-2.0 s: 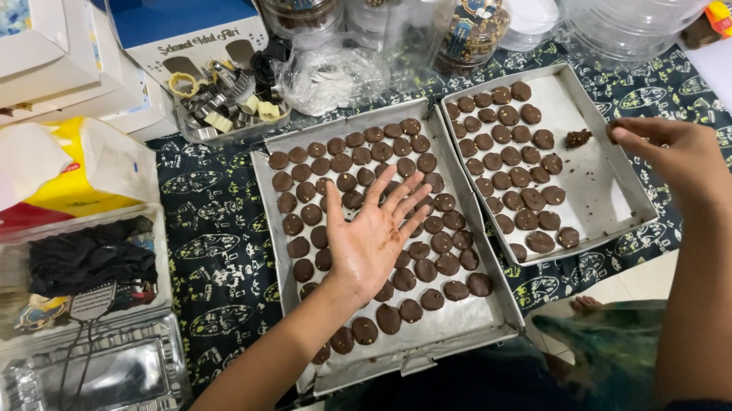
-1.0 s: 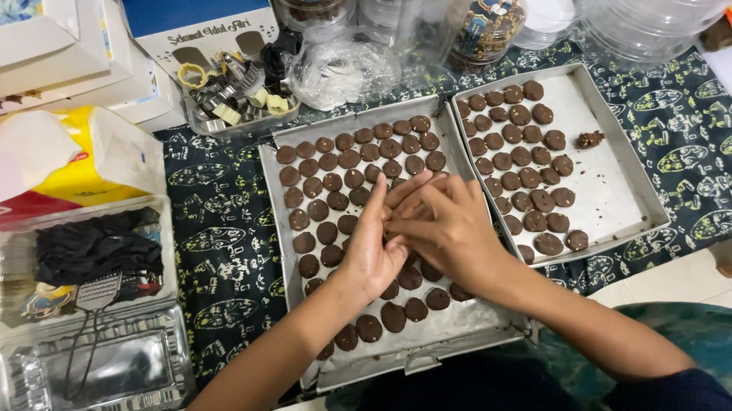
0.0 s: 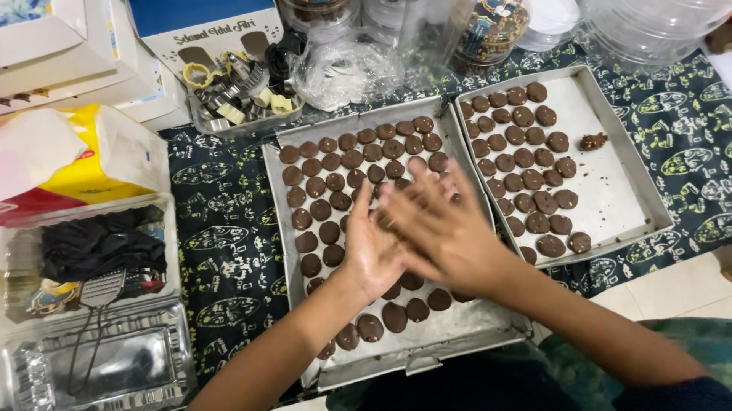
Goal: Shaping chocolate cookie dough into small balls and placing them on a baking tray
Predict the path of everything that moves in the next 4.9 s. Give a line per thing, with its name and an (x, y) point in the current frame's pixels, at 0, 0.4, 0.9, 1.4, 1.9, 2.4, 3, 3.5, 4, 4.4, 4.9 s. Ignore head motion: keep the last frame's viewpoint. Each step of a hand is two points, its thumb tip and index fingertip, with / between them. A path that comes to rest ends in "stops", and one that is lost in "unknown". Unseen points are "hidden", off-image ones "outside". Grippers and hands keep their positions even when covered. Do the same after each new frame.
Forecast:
left hand: (366, 178)/(427, 184) (383, 183)/(437, 190) (374, 179)/(433, 175) (369, 183)/(443, 182) (370, 181)/(427, 175) (376, 182)/(430, 186) (372, 183)/(422, 180) (366, 180)/(424, 173) (369, 180)/(424, 185) (363, 178)/(422, 171) (364, 186)/(402, 184)
right hand: (393, 266)/(378, 210) (397, 271)/(379, 218) (429, 280)/(387, 228) (415, 313)/(370, 234) (433, 272)/(392, 220) (419, 293)/(373, 231) (411, 263)/(380, 201) (446, 282)/(386, 238) (399, 274)/(371, 226) (427, 303)/(374, 253) (419, 230)/(378, 149)

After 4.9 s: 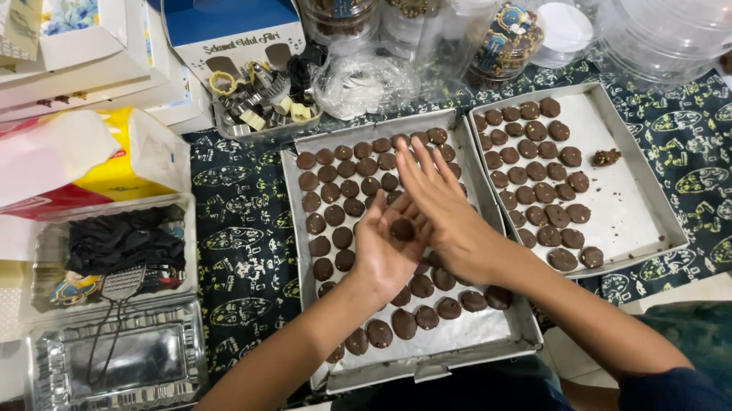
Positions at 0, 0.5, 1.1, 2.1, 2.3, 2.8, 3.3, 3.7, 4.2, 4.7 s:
chocolate cookie dough piece: (401, 229) (401, 232) (401, 234) (413, 235) (417, 240) (623, 189) (629, 243) (621, 239) stops
left hand: (379, 192)/(416, 191) (356, 187)/(417, 174) (353, 177)/(423, 174) (350, 186)/(409, 173) (353, 185)/(416, 172) (353, 182)/(423, 169) stops
right hand: (435, 233)/(397, 156) (376, 290)/(360, 185) (393, 226)/(369, 157) (417, 246)/(408, 222) (421, 250)/(417, 234) (609, 194)/(610, 174) (629, 244)/(622, 240) (628, 201)/(622, 188) (591, 165)/(609, 152) (602, 154)/(607, 145)

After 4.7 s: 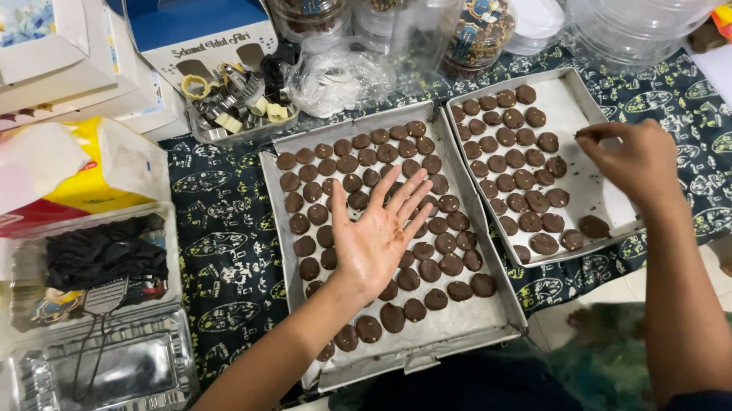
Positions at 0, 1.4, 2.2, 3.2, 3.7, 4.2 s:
chocolate cookie dough piece: (588, 137) (386, 225) hidden hidden hidden hidden
left hand: (333, 181)/(401, 162) (377, 188)/(402, 175) (348, 217)/(410, 167) (367, 183)/(416, 180) (361, 185)/(423, 171) (348, 171)/(395, 170)
right hand: (578, 141)/(582, 132) (382, 241)/(369, 192) (355, 306)/(313, 252) (363, 221)/(337, 134) (362, 239)/(321, 203) (363, 254)/(381, 220)

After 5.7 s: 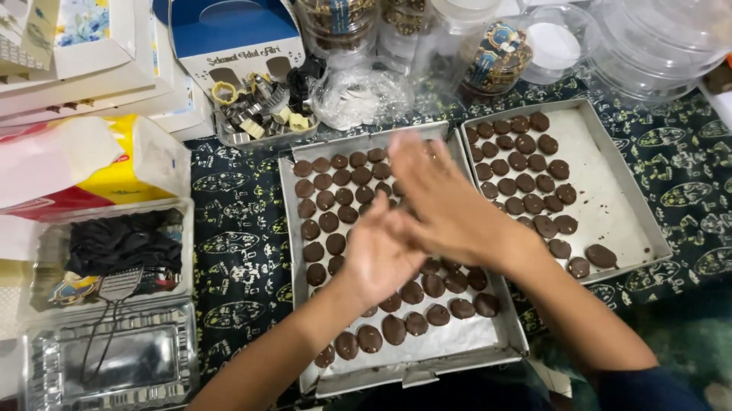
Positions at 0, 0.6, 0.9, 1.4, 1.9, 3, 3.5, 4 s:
left hand: (381, 191)/(425, 185) (374, 195)/(424, 179) (365, 186)/(413, 195) (348, 182)/(417, 186) (364, 183)/(442, 189) (348, 177)/(426, 175) (354, 180)/(403, 203) (340, 183)/(406, 180)
right hand: (380, 221)/(376, 172) (382, 290)/(333, 216) (363, 260)/(366, 209) (392, 234)/(369, 168) (364, 240)/(340, 228) (355, 272)/(338, 205) (370, 230)/(382, 178) (386, 265)/(342, 211)

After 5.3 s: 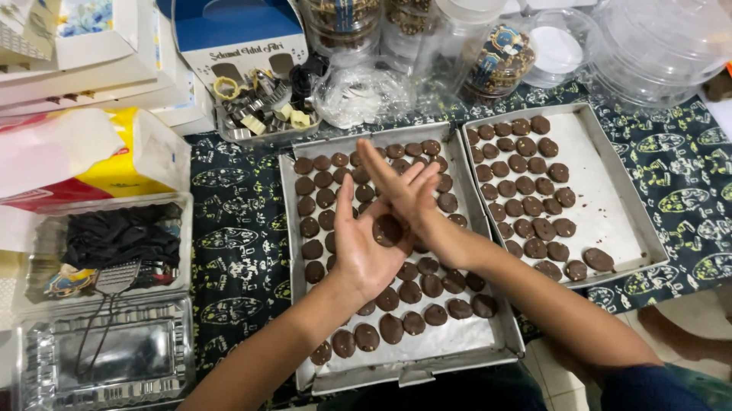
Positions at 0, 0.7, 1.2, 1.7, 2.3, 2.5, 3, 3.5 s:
chocolate cookie dough piece: (387, 231) (390, 234) (395, 236) (430, 227) (596, 230) (595, 235) (588, 234) (586, 233)
right hand: (423, 195)/(366, 145) (384, 228)/(368, 162) (396, 245)/(395, 225) (432, 227)/(428, 215) (596, 224)/(601, 223) (598, 228)/(600, 229) (595, 238)/(592, 224) (584, 243)/(591, 229)

